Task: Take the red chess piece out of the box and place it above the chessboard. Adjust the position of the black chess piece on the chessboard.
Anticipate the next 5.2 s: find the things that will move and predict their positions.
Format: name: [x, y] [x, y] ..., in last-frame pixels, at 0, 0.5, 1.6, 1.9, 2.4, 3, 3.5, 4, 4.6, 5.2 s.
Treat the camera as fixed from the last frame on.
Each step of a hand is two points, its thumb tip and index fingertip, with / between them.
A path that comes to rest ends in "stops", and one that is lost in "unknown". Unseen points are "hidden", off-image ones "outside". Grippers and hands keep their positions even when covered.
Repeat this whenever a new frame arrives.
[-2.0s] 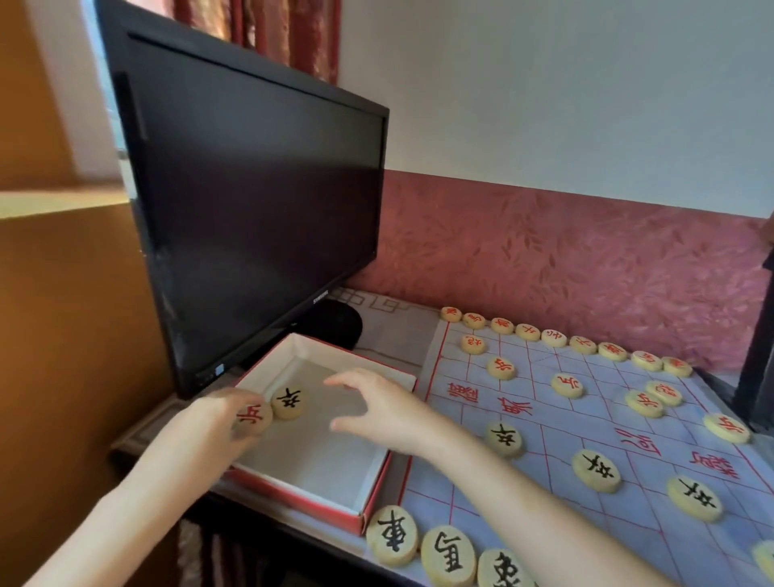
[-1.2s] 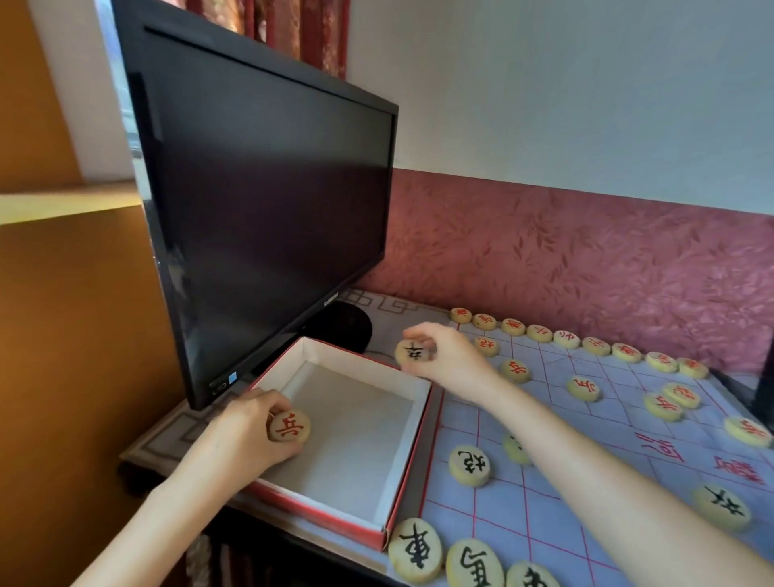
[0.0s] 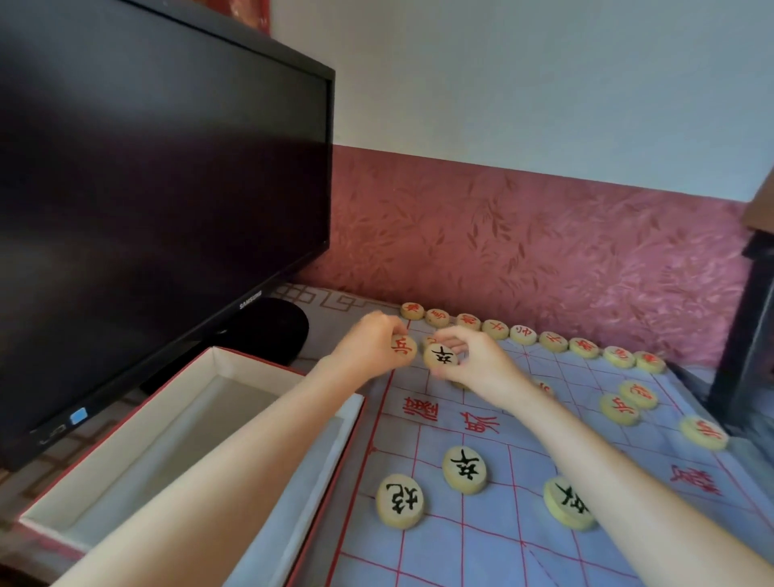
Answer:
round wooden black soldier chess piece: [443, 356] [441, 381] [372, 445] stops
left hand: [413, 348]/[407, 329] [402, 350]/[392, 324] [350, 448]/[372, 423] outside/[375, 581] outside outside outside outside outside outside
right hand: [428, 369]/[430, 332] [427, 391]/[427, 352] [393, 499]/[378, 464] outside/[357, 578] outside/[360, 583] outside outside/[361, 586] outside outside outside

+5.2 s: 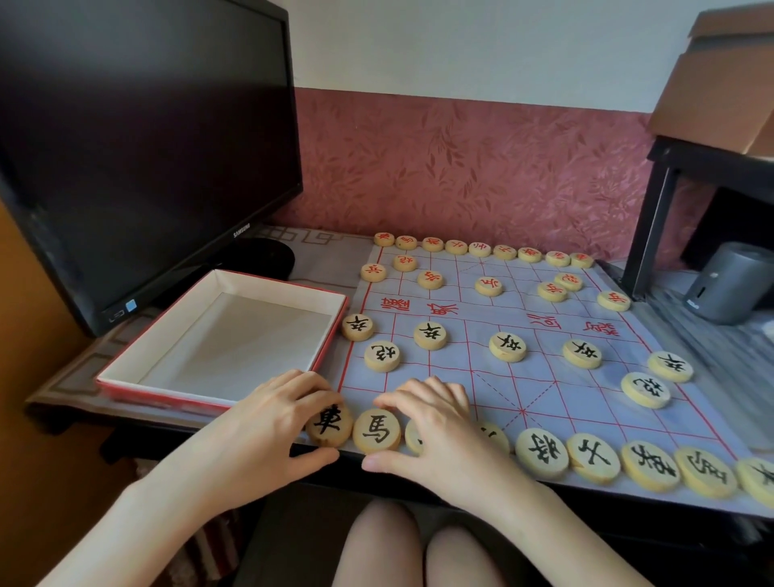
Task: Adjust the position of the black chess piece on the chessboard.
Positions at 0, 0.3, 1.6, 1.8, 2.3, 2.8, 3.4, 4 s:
round wooden black elephant chess piece: [412, 436] [412, 436] [430, 438] [429, 438] [428, 439] [414, 435] stops
left hand: [346, 451]/[353, 401] [406, 445]/[415, 397] [455, 461]/[453, 410] [456, 461]/[452, 410] [457, 467]/[451, 415] [557, 477]/[559, 425] [591, 476]/[565, 434] [566, 471]/[584, 434]
right hand: [357, 461]/[363, 395] [451, 451]/[444, 397] [474, 454]/[457, 399] [469, 466]/[464, 397] [474, 470]/[463, 401] [584, 492]/[575, 432] [597, 472]/[573, 416] [587, 476]/[578, 423]

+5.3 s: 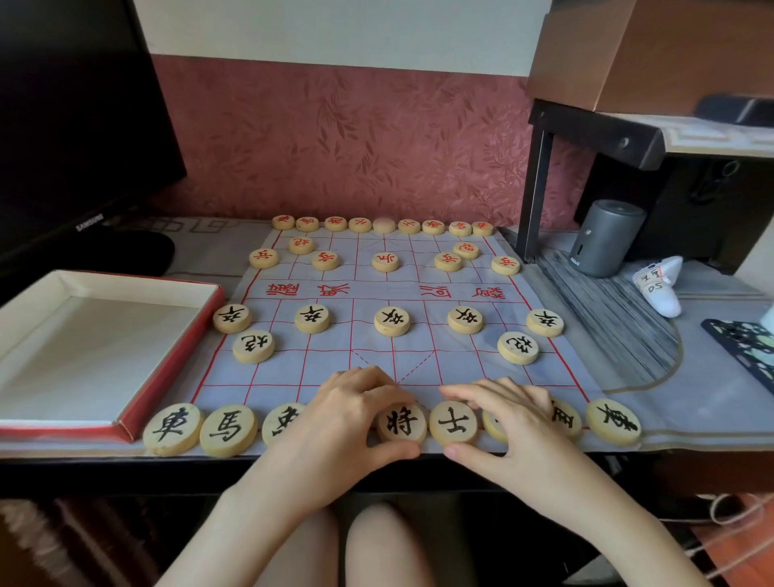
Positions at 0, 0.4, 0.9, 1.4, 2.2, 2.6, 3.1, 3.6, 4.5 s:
round wooden black elephant chess piece: [495, 424] [495, 424] [512, 422] [511, 423] [509, 421] [506, 422] hidden hidden hidden
left hand: [426, 454]/[426, 397] [439, 452]/[428, 383] [512, 428]/[541, 397] [562, 455]/[526, 384] [555, 455]/[524, 383] [532, 444]/[522, 389] [589, 471]/[586, 434] [579, 470]/[587, 430] [574, 455]/[579, 434]
right hand: [449, 454]/[428, 390] [461, 457]/[443, 391] [545, 449]/[541, 402] [549, 443]/[531, 378] [537, 451]/[535, 392] [541, 443]/[534, 391] [615, 447]/[605, 398] [613, 442]/[590, 392] [596, 446]/[589, 393]

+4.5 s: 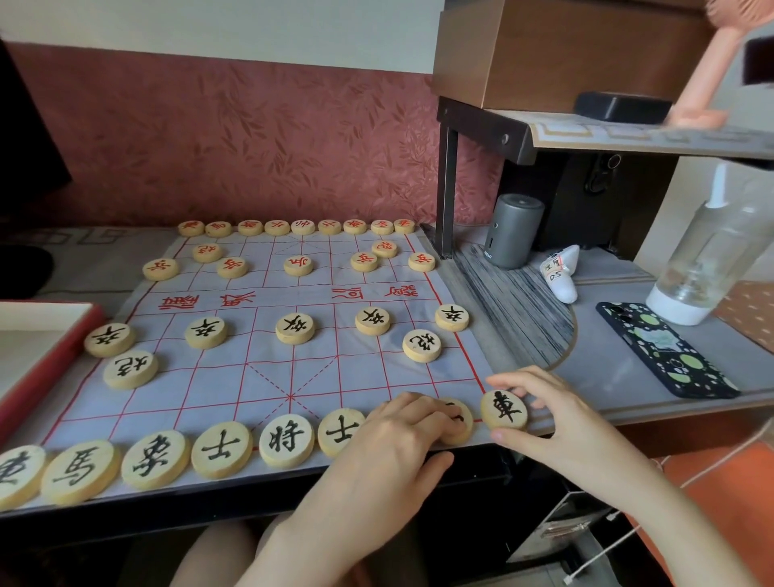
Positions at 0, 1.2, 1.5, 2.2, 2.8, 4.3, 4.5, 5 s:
left hand: [455, 452]/[465, 429] [429, 449]/[427, 389] [425, 367]/[427, 332] [436, 354]/[439, 329] [423, 358]/[437, 325] [304, 334]/[314, 303] [305, 332]/[319, 310] [328, 327]/[309, 296]
right hand: [486, 437]/[480, 386] [446, 450]/[427, 397] [448, 386]/[435, 345] [443, 326]/[445, 311] [451, 327]/[436, 299] [349, 328]/[375, 300] stops

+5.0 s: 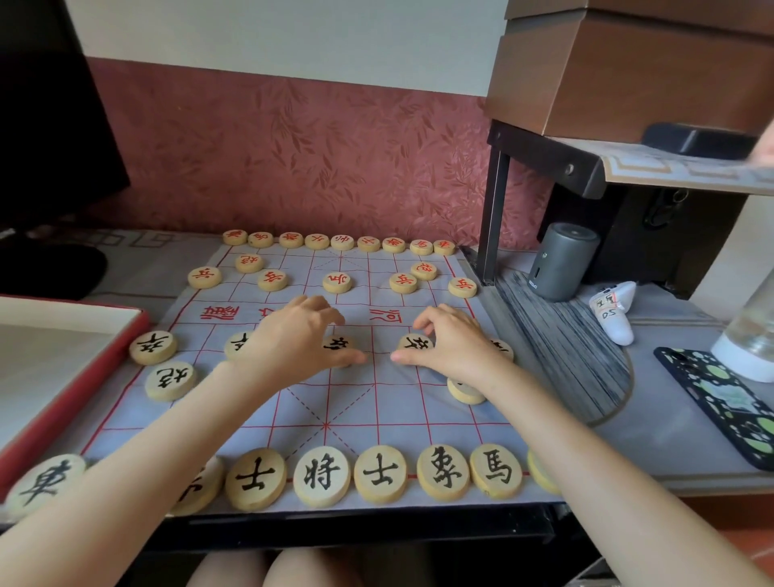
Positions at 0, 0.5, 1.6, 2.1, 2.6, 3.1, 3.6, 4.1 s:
left hand: [367, 352]/[348, 317] [350, 357]/[360, 324] [345, 359]/[349, 318] [190, 371]/[204, 334] [184, 392]/[199, 352] [182, 385]/[201, 337] [187, 389]/[197, 342] [185, 394]/[197, 346]
right hand: [389, 354]/[412, 326] [402, 366]/[408, 326] [399, 357]/[401, 314] [272, 340]/[258, 309] [234, 353]/[233, 330] [231, 353]/[225, 316] [222, 356]/[234, 323] [219, 358]/[235, 328]

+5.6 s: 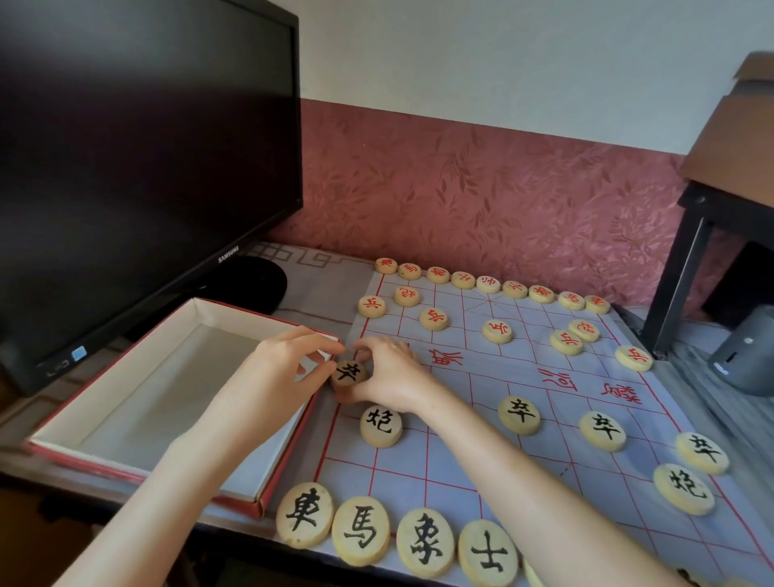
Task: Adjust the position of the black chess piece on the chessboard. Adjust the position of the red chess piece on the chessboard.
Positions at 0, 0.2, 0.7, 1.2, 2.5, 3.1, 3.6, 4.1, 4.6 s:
left hand: [333, 364]/[349, 350] [329, 362]/[346, 347] [336, 347]/[349, 336] [373, 309]/[383, 287] [387, 314]/[377, 296] [381, 316]/[386, 298] [379, 317]/[389, 299] [398, 299]/[399, 266] [506, 327]/[513, 307]
right hand: [335, 392]/[351, 343] [329, 391]/[354, 352] [345, 375]/[361, 338] [430, 319]/[432, 296] [422, 329]/[432, 306] [424, 331]/[429, 303] [425, 329]/[427, 303] [469, 315]/[472, 293] [564, 337]/[570, 326]

